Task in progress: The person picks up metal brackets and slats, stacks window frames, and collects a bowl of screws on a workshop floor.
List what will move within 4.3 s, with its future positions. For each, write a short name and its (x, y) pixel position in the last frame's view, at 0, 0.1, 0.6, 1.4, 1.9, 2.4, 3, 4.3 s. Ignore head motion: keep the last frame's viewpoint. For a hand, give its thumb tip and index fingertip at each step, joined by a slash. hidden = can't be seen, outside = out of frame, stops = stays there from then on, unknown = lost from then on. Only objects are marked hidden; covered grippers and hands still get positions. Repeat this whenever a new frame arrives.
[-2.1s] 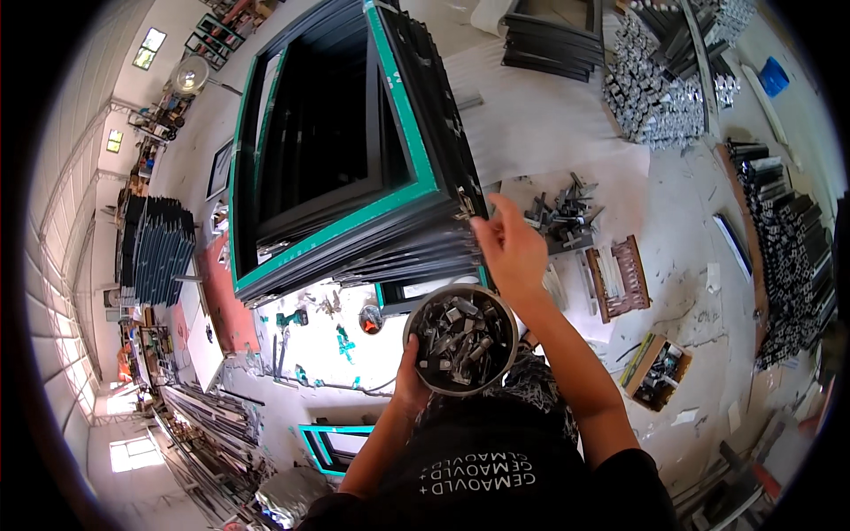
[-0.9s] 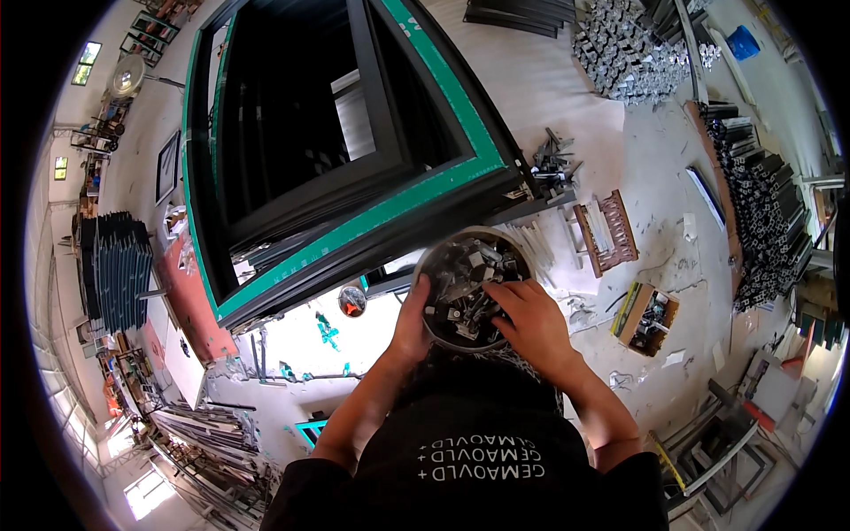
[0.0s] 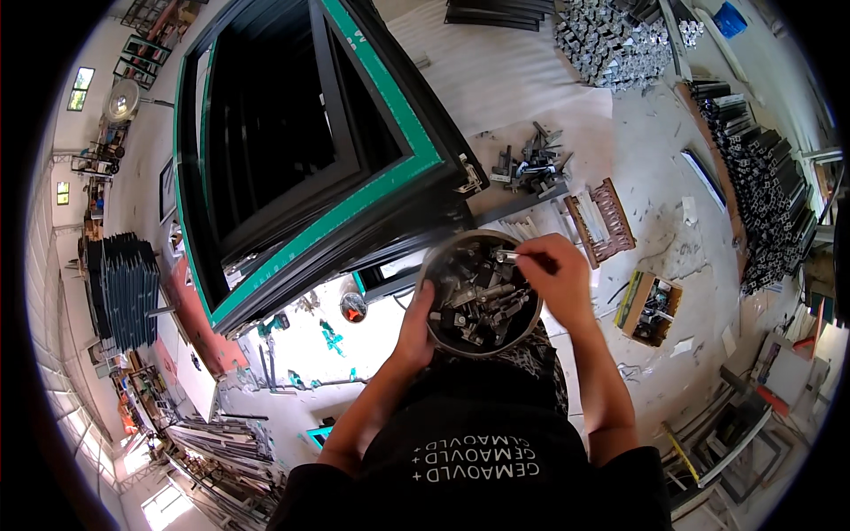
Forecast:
round metal bowl of hardware: (481, 293) (483, 294) (488, 290) (486, 294) (493, 298) (492, 293) (491, 292) (499, 292)
handful of metal corner brackets: (509, 255) (537, 264) (532, 277) (523, 300) (517, 274) (537, 288) (563, 305) hidden
left hand: (424, 282)/(448, 275) (426, 283)/(449, 276) (435, 280)/(456, 269) (435, 282)/(457, 272) (441, 286)/(457, 270) (445, 283)/(462, 271) (437, 279)/(461, 270) (450, 276)/(465, 264)
right hand: (526, 261)/(524, 245) (552, 260)/(544, 249) (483, 303)/(485, 281) (515, 278)/(503, 282) (518, 277)/(510, 269) (491, 299)/(498, 286) (553, 277)/(544, 296) (501, 314)/(509, 301)

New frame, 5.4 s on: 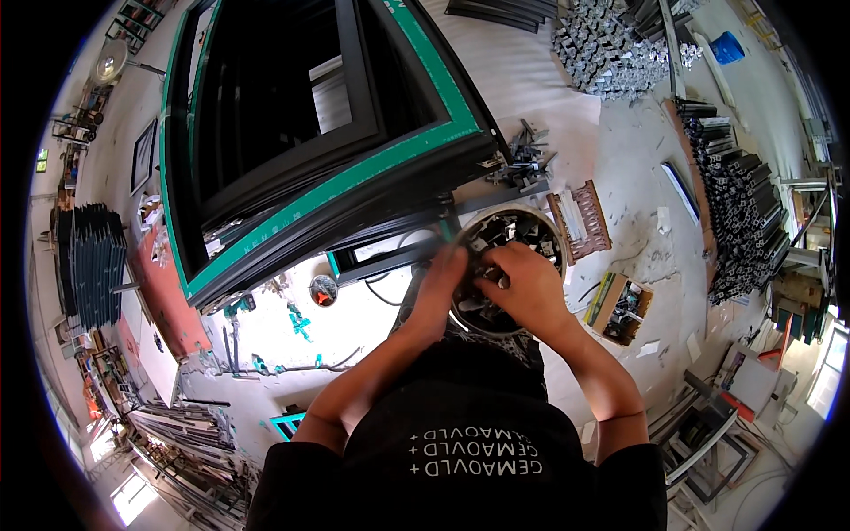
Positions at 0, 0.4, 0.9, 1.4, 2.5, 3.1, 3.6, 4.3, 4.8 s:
handful of metal corner brackets: (491, 276) (566, 261) (578, 262) (592, 257) (586, 303) (559, 288) (533, 291) (568, 292) hidden
left hand: (456, 251)/(469, 240) (450, 243)/(470, 234) (453, 244)/(473, 235) (452, 241)/(470, 231) (441, 241)/(459, 230) (442, 246)/(463, 236) (441, 243)/(464, 235) (434, 238)/(458, 234) (442, 243)/(461, 237)
right hand: (485, 281)/(494, 268) (579, 253)/(557, 241) (587, 234)/(569, 224) (596, 226)/(580, 233) (589, 285)/(579, 272) (530, 305)/(534, 293) (509, 303)/(513, 291) (583, 271)/(564, 274) (473, 304)/(461, 288)

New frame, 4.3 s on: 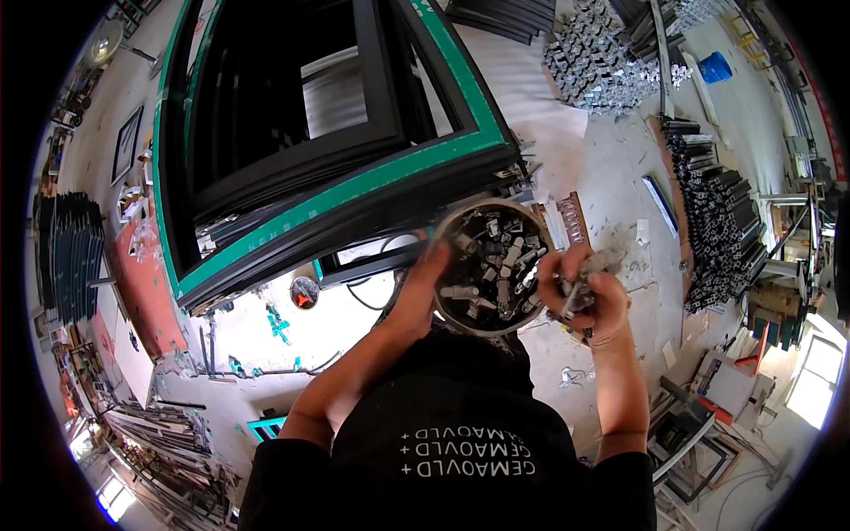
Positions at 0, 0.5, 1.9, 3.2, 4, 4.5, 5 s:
round metal bowl of hardware: (491, 268) (497, 269) (446, 289) (465, 300) (471, 292) stops
handful of metal corner brackets: (578, 296) hidden (545, 340) (517, 314) (514, 313) (519, 292) (511, 282)
left hand: (440, 243)/(460, 239) (446, 247)/(462, 242) (428, 270)/(428, 271) (451, 289)/(452, 285) (486, 290)/(489, 300) (515, 275)/(533, 284) (515, 272)/(522, 277)
right hand: (593, 276)/(573, 280) (475, 308)/(464, 292) (549, 327)/(542, 334) (517, 306)/(518, 317) (512, 308)/(512, 309) (509, 303)/(516, 297) (505, 297)/(508, 291)

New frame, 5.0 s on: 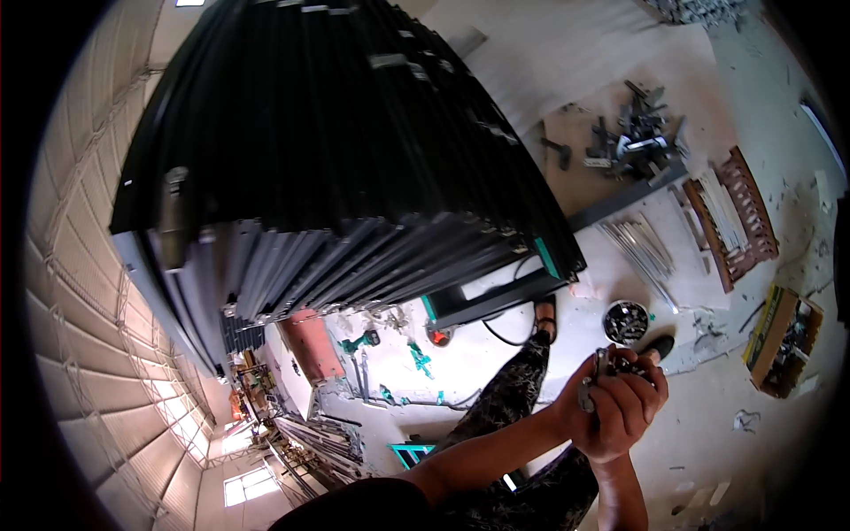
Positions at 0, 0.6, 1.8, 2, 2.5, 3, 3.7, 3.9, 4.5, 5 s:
handful of metal corner brackets: (611, 373) (574, 367) (464, 389) (461, 402) (436, 405) (294, 396) (305, 393) (314, 395) hidden hidden
single metal corner bracket: hidden hidden (685, 304) (654, 293) (433, 243) (127, 317) (190, 252) (538, 401) hidden hidden
left hand: (624, 352)/(635, 362) (574, 346)/(590, 349) (465, 356)/(472, 380) (473, 371)/(474, 398) (444, 372)/(441, 411) (286, 362)/(297, 391) (301, 368)/(303, 378) (315, 357)/(316, 363) (350, 292)/(375, 301) (353, 297)/(376, 305)
right hand: (594, 402)/(599, 393) (574, 383)/(582, 364) (687, 328)/(696, 309) (657, 327)/(666, 306) (443, 310)/(448, 259) (136, 331)/(106, 317) (190, 288)/(173, 269) (553, 410)/(561, 396) (447, 295)/(465, 287) (410, 305)/(431, 281)

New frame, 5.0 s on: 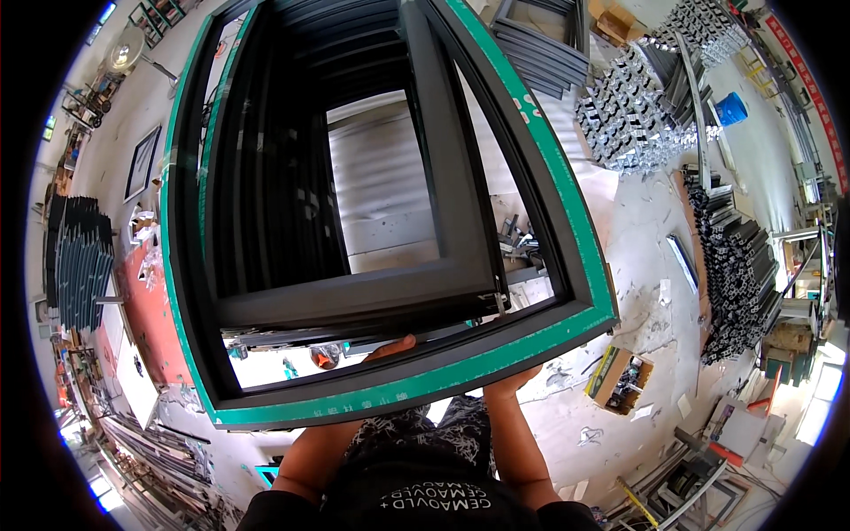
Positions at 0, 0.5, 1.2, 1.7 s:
left hand: (401, 328)/(421, 336) (408, 336)/(429, 345) (412, 339)/(433, 349) (436, 358)/(454, 374)
right hand: (495, 337)/(514, 325) (520, 332)/(528, 323) (493, 303)/(508, 301) (498, 326)/(509, 313)

